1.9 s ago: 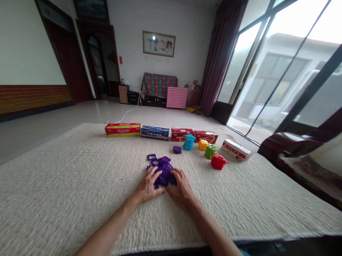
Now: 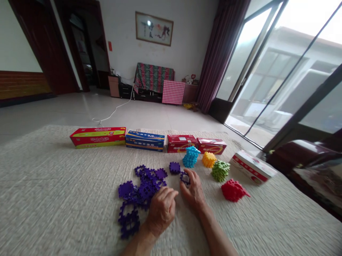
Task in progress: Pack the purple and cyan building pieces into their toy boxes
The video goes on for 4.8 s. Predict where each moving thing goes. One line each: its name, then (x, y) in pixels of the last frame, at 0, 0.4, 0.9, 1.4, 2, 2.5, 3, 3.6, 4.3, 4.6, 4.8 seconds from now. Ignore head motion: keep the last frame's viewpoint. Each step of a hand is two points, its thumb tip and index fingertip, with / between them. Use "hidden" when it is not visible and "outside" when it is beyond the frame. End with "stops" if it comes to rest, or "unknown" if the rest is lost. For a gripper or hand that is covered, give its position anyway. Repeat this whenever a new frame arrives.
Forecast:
purple square frame piece: (185, 178) (185, 179) (186, 178) (187, 175) (176, 166) (174, 166) (174, 166) (174, 166) (174, 166) hidden hidden
solid purple square tile: (161, 174) (161, 174) (161, 174) (161, 174) (161, 174) (161, 174) (163, 171) (167, 180) (168, 174) (175, 164) (175, 164)
left hand: (170, 197)/(179, 193) (175, 212)/(183, 215) (177, 207)/(184, 208) (164, 190)/(168, 185) (161, 187)/(167, 186) (165, 187)/(171, 185) (158, 175)/(162, 173) (165, 179)/(169, 174) (165, 178)/(172, 171) (172, 167)/(180, 161) (172, 166)/(178, 156)
right hand: (183, 182)/(183, 170) (183, 181)/(184, 175) (183, 181)/(189, 173) (185, 179)/(188, 170) (173, 167)/(177, 159) (191, 173)/(188, 171) stops

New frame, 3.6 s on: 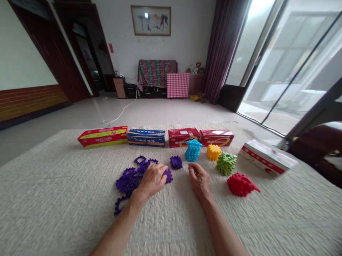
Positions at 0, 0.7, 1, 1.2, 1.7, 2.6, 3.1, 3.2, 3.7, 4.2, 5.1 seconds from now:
solid purple square tile: (167, 176) (168, 170) (176, 159) stops
purple square frame piece: (141, 160) (141, 160) (141, 160) (141, 160) (142, 159) (144, 156) (165, 174) (167, 177) stops
left hand: (164, 175)/(169, 170) (164, 173)/(172, 166) (173, 162)/(180, 155) (172, 161)/(178, 151) (138, 159)/(141, 154) (141, 162)/(145, 162) (156, 178)/(165, 178) (158, 179)/(166, 179) (159, 180)/(167, 181) (158, 180)/(166, 181) (161, 182)/(167, 177)

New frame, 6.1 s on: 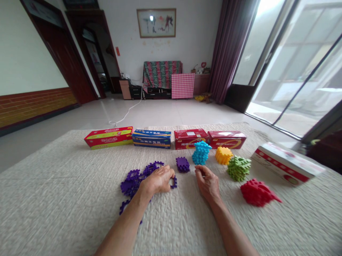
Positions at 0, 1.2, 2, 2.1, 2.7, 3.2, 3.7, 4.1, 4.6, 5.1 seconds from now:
purple square frame piece: (172, 182) (174, 167) (183, 162) (183, 162) (183, 162) (183, 162) (183, 162) (183, 162) hidden hidden
purple square frame piece: hidden hidden (158, 166) (158, 166) (159, 165) (174, 180) (174, 184) (175, 184) (179, 161) (182, 160)
left hand: (166, 184)/(173, 181) (172, 172)/(177, 165) (157, 165)/(160, 159) (154, 167)/(157, 161) (156, 167)/(161, 166) (171, 178)/(177, 179) (170, 183)/(174, 179) (170, 186)/(177, 182) (176, 165)/(181, 158) (178, 161)/(182, 151)

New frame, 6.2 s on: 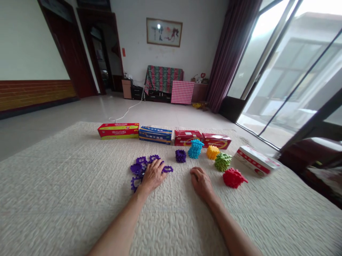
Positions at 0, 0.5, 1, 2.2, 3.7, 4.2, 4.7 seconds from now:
purple square frame piece: (168, 169) (170, 169) (172, 175) (182, 153) stops
left hand: (165, 174)/(166, 166) (169, 170)/(167, 171) (168, 167)/(166, 172) (181, 155)/(184, 146) (154, 175)/(158, 167) (173, 180)/(177, 173) (173, 188)/(180, 183)

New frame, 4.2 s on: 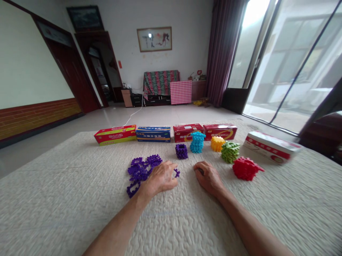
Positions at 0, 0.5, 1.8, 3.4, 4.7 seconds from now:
purple square frame piece: (175, 174) (176, 180) (181, 146) stops
left hand: (173, 178)/(178, 169) (174, 187)/(181, 180) (163, 154)/(164, 152) (144, 164)/(143, 159) (168, 162)/(170, 154)

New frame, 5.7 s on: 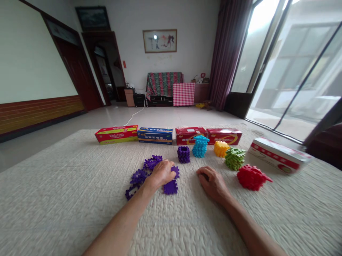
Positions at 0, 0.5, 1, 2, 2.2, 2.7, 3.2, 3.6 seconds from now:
solid purple square tile: (174, 172) (175, 173) (180, 169) (183, 148) stops
purple window grid piece: hidden hidden hidden hidden hidden (157, 160) (157, 160) (175, 171)
left hand: (173, 172)/(175, 168) (172, 176)/(174, 174) (178, 173)/(182, 165) (181, 150)/(185, 146) (182, 150)/(184, 143) (149, 161)/(153, 158) (149, 163)/(153, 165) (172, 173)/(176, 169)

